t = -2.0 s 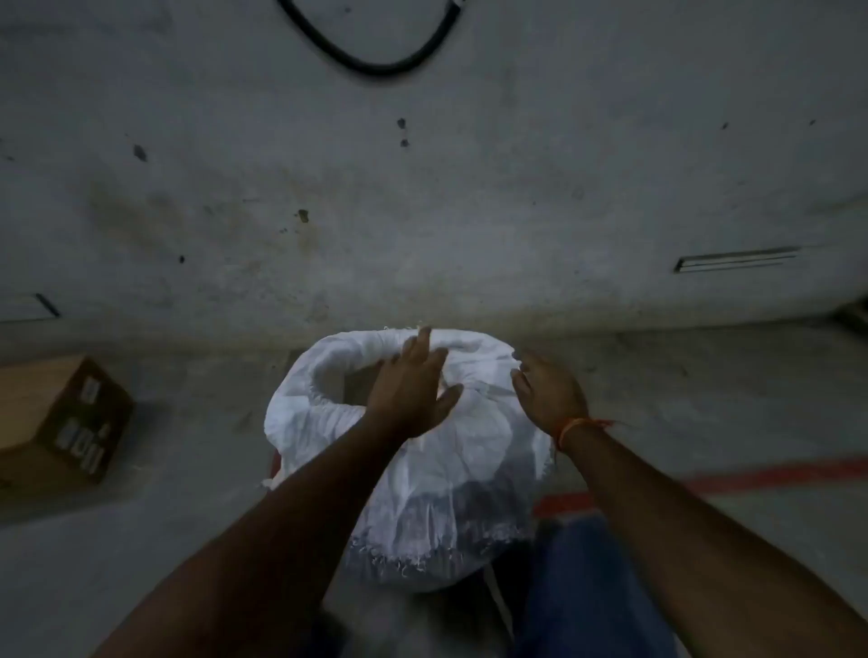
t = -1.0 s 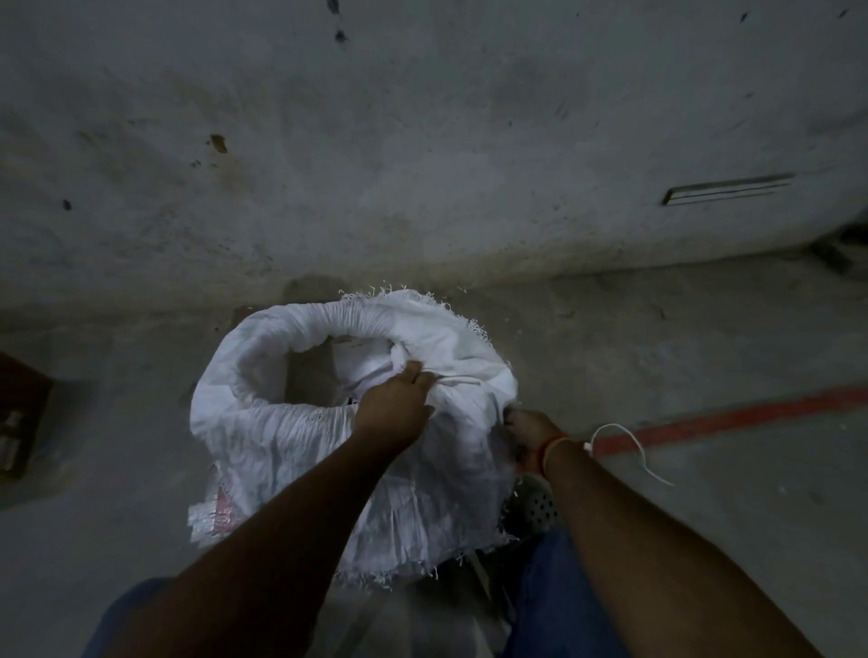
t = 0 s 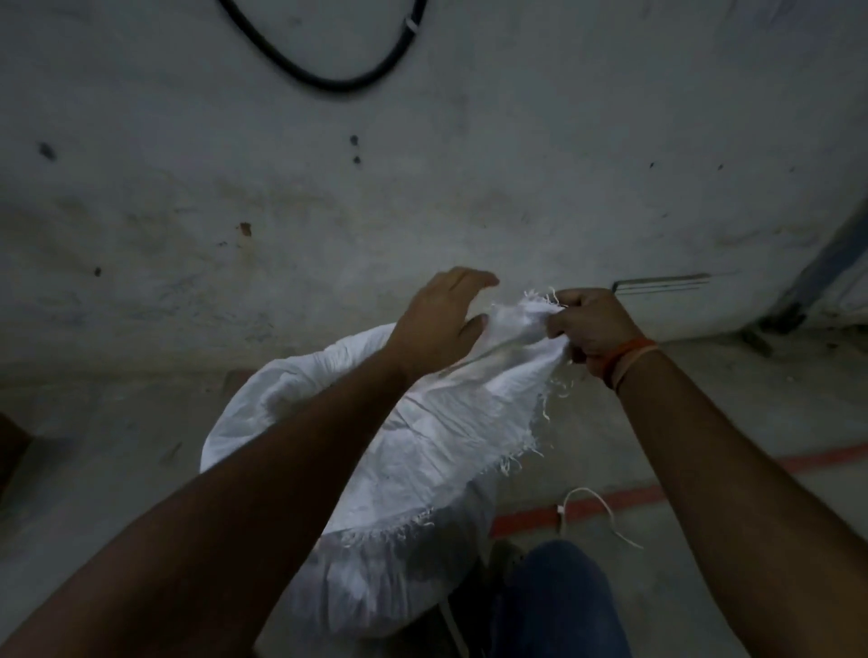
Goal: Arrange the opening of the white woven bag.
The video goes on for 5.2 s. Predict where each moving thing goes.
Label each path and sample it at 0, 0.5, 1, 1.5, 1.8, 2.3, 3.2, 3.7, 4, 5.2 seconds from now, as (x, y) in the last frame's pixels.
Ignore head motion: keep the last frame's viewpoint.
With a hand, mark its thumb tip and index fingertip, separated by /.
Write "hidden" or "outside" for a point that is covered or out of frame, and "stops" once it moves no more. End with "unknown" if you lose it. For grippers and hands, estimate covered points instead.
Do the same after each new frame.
white woven bag: (387, 468) (391, 463) (357, 470) (366, 461) (367, 464) (368, 469) (362, 474) (371, 471) (374, 462) (365, 442)
left hand: (482, 317)/(490, 284) (503, 284)/(492, 268) (519, 367)/(469, 291) (447, 273)/(432, 304) (446, 274)/(442, 300) (400, 357)/(403, 296) (393, 313)/(372, 273) (437, 330)/(448, 288) (440, 306)/(437, 301) (390, 240)/(366, 247)
right hand: (555, 334)/(536, 317) (542, 287)/(525, 275) (510, 263)/(512, 253) (512, 301)/(529, 265) (457, 298)/(454, 284) (474, 258)/(465, 280) (477, 290)/(460, 288) (476, 310)/(468, 300) (487, 302)/(474, 290) (425, 271)/(439, 248)

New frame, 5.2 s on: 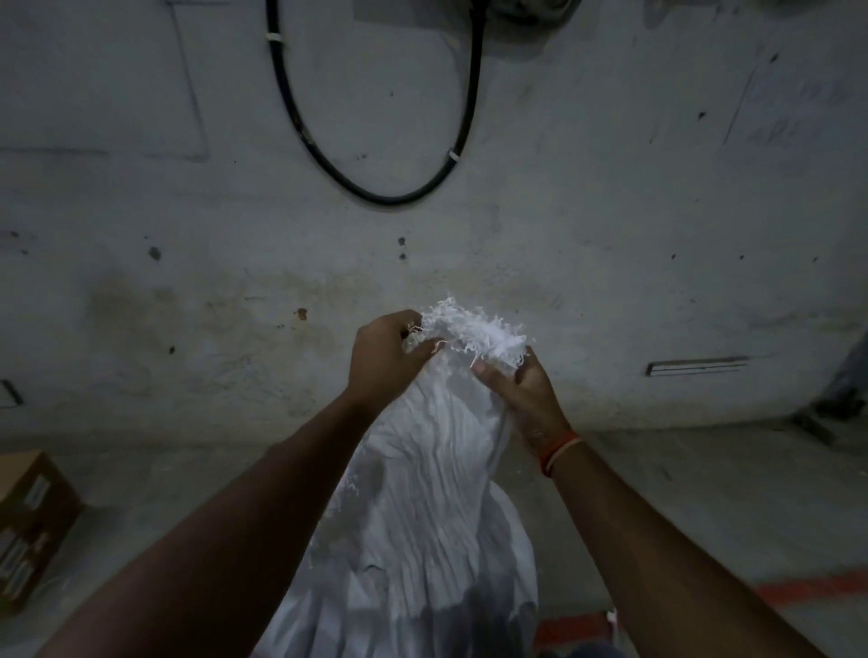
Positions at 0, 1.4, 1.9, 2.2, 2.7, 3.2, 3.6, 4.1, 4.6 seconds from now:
white woven bag: (418, 522) (430, 508) (414, 503) (413, 505) (419, 502) (411, 497) (415, 500) (412, 490) (407, 504)
left hand: (443, 335)/(422, 341) (471, 398)/(486, 397) (448, 372)/(450, 342) (427, 374)/(441, 354) (416, 406)/(425, 407) (376, 357)/(363, 358) (432, 419)/(410, 396) (420, 382)/(416, 384) (404, 418)/(423, 402)

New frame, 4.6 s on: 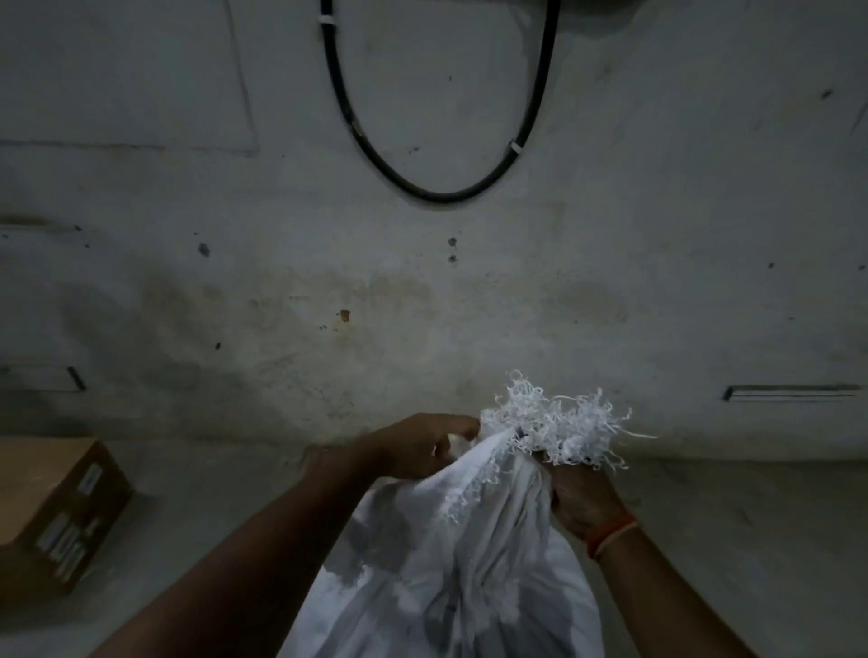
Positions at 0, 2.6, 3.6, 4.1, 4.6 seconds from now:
white woven bag: (454, 559) (438, 544) (436, 532) (435, 524) (426, 504)
left hand: (453, 452)/(475, 434) (379, 452)/(378, 452) (321, 343)/(319, 357) unknown
right hand: (522, 436)/(517, 423) (506, 434)/(499, 428) unknown

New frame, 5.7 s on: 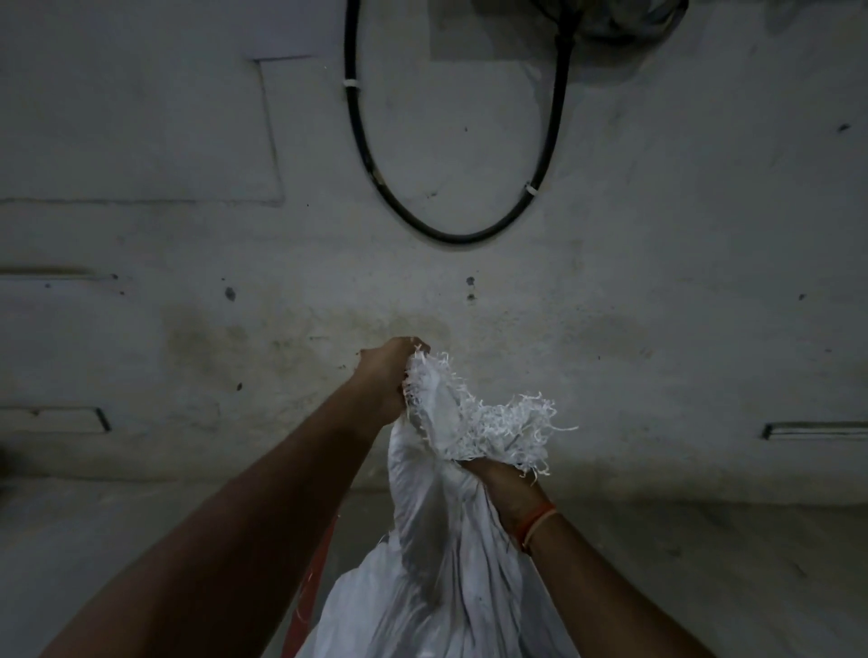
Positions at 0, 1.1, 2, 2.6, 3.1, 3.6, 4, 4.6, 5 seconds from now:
white woven bag: (441, 556) (469, 548) (475, 566) (471, 609) (467, 616) (471, 634) (464, 629) (468, 643) (466, 642)
left hand: (433, 347)/(427, 346) (481, 544)/(460, 472) (508, 477)/(491, 450) (512, 482)/(504, 487) (504, 631)/(507, 582) (491, 570)/(479, 556) (487, 538)/(467, 543) (494, 556)/(478, 557) (485, 565)/(483, 557)
right hand: (448, 453)/(440, 455) (472, 428)/(465, 425) (485, 470)/(491, 434) (538, 518)/(583, 510) (454, 524)/(459, 508) (470, 644)/(480, 550) (455, 607)/(473, 562) (464, 577)/(477, 566) (462, 592)/(471, 580)

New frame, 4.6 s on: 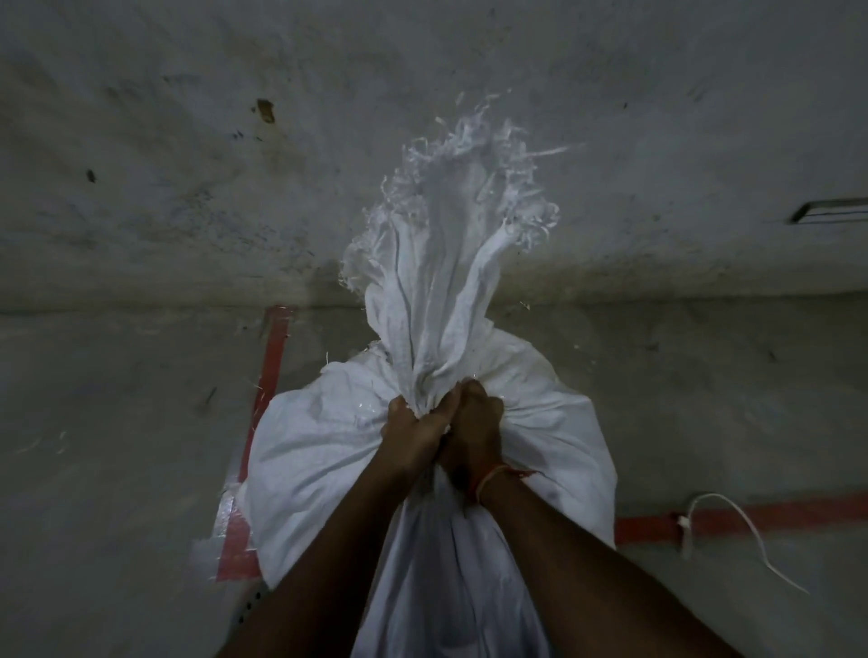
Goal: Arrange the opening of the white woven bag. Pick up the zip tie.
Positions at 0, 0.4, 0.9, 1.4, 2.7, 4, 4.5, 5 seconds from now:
white woven bag: (434, 454) (432, 453) (433, 458) (428, 454) (419, 360) stops
white zip tie: (723, 498) (723, 498) (723, 498) (723, 498) (723, 498) (721, 314) (603, 326) (594, 354)
left hand: (465, 380)/(444, 377) (453, 389)/(451, 378) (462, 391)/(451, 378) (459, 424)/(378, 370) (751, 519)/(739, 488) (767, 435)/(785, 443) (669, 439)/(658, 441) (549, 462)/(532, 441)
right hand: (424, 402)/(443, 385) (422, 417)/(435, 402) (431, 421)/(441, 398) (426, 460)/(456, 384) (751, 547)/(753, 531) (721, 498)/(738, 438) (680, 469)/(654, 451) (632, 397)/(606, 392)

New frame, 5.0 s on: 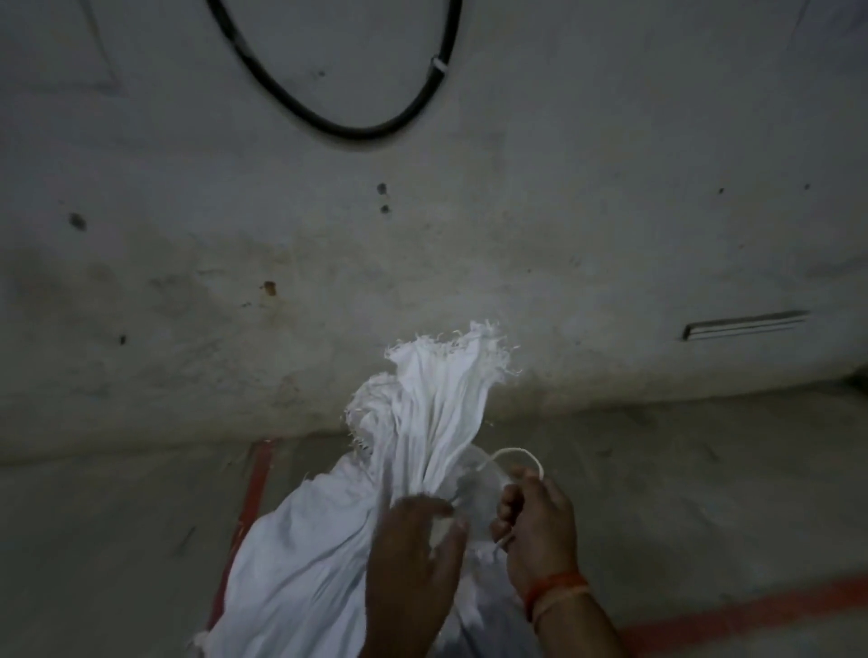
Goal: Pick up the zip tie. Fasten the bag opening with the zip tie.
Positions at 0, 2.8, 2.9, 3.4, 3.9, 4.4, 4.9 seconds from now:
white woven bag: (373, 536) (394, 527) (390, 523) (385, 524) (387, 538) (386, 541) (379, 545)
left hand: (460, 521)/(450, 508) (343, 487)/(355, 477) (408, 493)/(412, 476) (363, 500)/(364, 486) (343, 507)/(338, 514) (329, 557)/(328, 535) (393, 543)/(379, 539)
right hand: (524, 475)/(507, 472) (379, 492)/(385, 469) (382, 489)/(381, 483) (378, 490)/(382, 482) (381, 490)/(381, 483) (391, 490)/(391, 487) (383, 505)/(396, 489)

